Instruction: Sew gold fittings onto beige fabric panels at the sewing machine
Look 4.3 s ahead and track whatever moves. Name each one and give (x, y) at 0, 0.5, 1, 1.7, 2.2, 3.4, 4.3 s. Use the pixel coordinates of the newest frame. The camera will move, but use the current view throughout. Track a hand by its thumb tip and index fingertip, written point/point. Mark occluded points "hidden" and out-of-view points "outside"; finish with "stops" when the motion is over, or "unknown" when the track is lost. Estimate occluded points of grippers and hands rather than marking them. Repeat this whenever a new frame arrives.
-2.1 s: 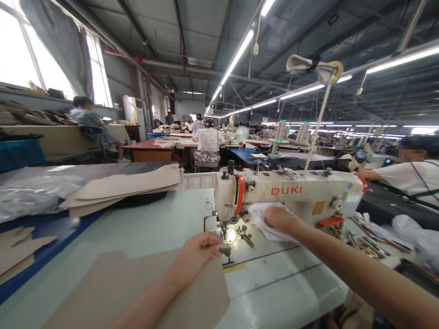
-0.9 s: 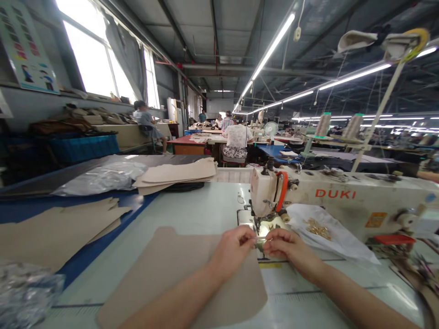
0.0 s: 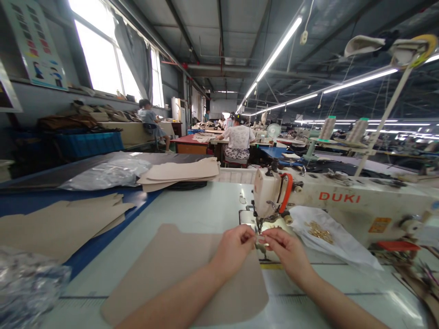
left hand: (255, 239)/(256, 243) (257, 240)/(256, 245) (258, 240)/(256, 242) (261, 232)/(255, 239) (263, 242)/(256, 240) (254, 245)/(250, 241) (256, 241)/(256, 237)
right hand: (264, 236)/(261, 237) (260, 237)/(257, 238) (260, 240)/(254, 238) (261, 241)/(261, 241) (262, 240)/(262, 241) (261, 242)/(262, 247) (261, 241)/(261, 243)

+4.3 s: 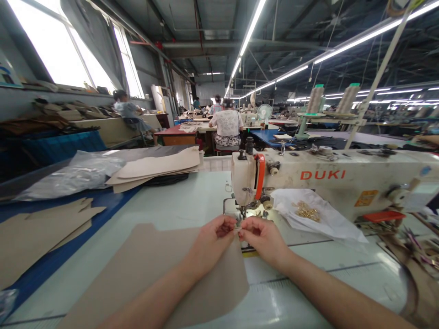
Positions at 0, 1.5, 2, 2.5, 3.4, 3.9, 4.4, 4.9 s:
beige fabric panel: (161, 279) (160, 294) (156, 295) (157, 293) (155, 293) (158, 291) (160, 289) (163, 286)
small gold ring fitting: (238, 229) (226, 233) (231, 235) hidden hidden hidden hidden hidden
left hand: (236, 232)/(237, 228) (220, 239)/(224, 236) (229, 240)/(233, 249) (228, 239)/(231, 248) (233, 239)/(232, 247) (233, 237)/(234, 245) stops
right hand: (241, 233)/(241, 234) (235, 237)/(238, 243) (235, 240)/(238, 243) (245, 236)/(242, 240) (238, 265)/(240, 266) stops

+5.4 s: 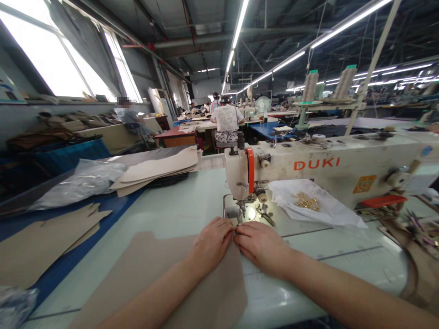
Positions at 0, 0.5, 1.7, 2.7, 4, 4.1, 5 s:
beige fabric panel: (165, 283) (178, 270) (189, 248) (187, 255) (185, 251) (177, 260) (96, 221)
narrow beige fabric strip: (233, 224) (239, 218) (243, 212) (242, 215) (241, 213) (238, 219) hidden
left hand: (233, 232)/(236, 236) (238, 224)/(242, 229) (240, 215)/(245, 216) (240, 220)/(246, 217) (239, 217)/(245, 214) (235, 224)/(241, 219) (62, 244)/(79, 243)
right hand: (237, 246)/(236, 245) (246, 237)/(246, 236) (248, 227)/(245, 227) (248, 234)/(246, 234) (245, 232)/(243, 233) (244, 237)/(242, 238) (249, 238)/(247, 244)

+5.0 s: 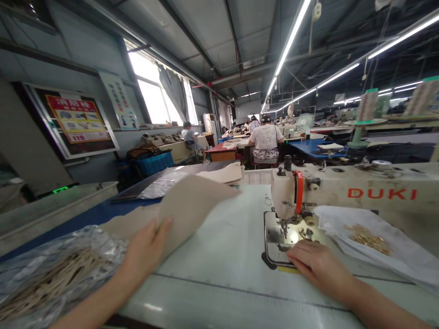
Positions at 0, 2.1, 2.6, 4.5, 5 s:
beige fabric panel: (182, 210) hidden (159, 211) stops
beige fabric panel: hidden (142, 223) (203, 271) (219, 260) (219, 260)
left hand: (168, 221)/(172, 223) (154, 217)/(151, 221) (257, 257)/(254, 261) unknown
right hand: (292, 257)/(289, 263) (292, 256)/(288, 259) (292, 256)/(284, 251) (287, 267)/(282, 269) (291, 254)/(281, 245)

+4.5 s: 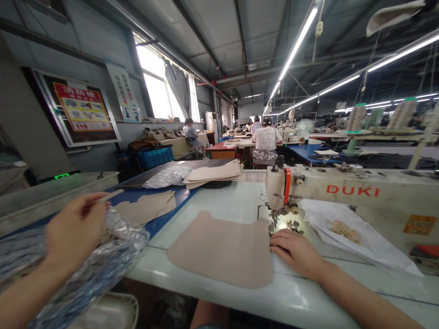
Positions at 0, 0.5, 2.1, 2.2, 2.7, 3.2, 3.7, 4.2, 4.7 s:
narrow beige fabric strip: hidden (273, 231) (274, 226) (275, 226) (272, 230) (272, 228) (273, 230) (267, 227) (264, 222)
small gold ring fitting: hidden hidden hidden hidden (304, 225) (277, 227) (274, 230) (267, 226) (266, 223)
right hand: (274, 247)/(269, 250) (277, 237)/(270, 231) (330, 216)/(327, 218) (332, 216)/(327, 217) (307, 228)/(306, 229) (279, 228)/(279, 229) (276, 229)/(277, 229) (269, 225)/(270, 226) (265, 223)/(268, 224)

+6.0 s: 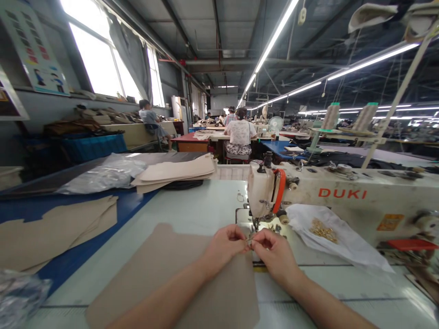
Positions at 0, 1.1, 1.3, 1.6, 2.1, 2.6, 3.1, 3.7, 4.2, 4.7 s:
beige fabric panel: (178, 279) (178, 279) (178, 279) (178, 279) (179, 287) (170, 316) (175, 306) (180, 303) (181, 303) (182, 298)
small gold ring fitting: (250, 243) (253, 244) (251, 243) (252, 244) (244, 242) (240, 246) hidden hidden hidden hidden
left hand: (250, 245)/(244, 242) (251, 243)/(250, 249) (249, 243)/(248, 248) (248, 243)/(247, 251) (237, 243)/(241, 238) (236, 250)/(242, 246) (242, 246)/(245, 255) stops
right hand: (253, 243)/(254, 248) (253, 243)/(252, 245) (253, 244)/(251, 246) (255, 246)/(253, 251) (255, 247)/(251, 251) (249, 248)/(247, 253) (251, 246)/(249, 253) (255, 251)/(252, 256) (260, 260)/(256, 261) (251, 269)/(251, 268)

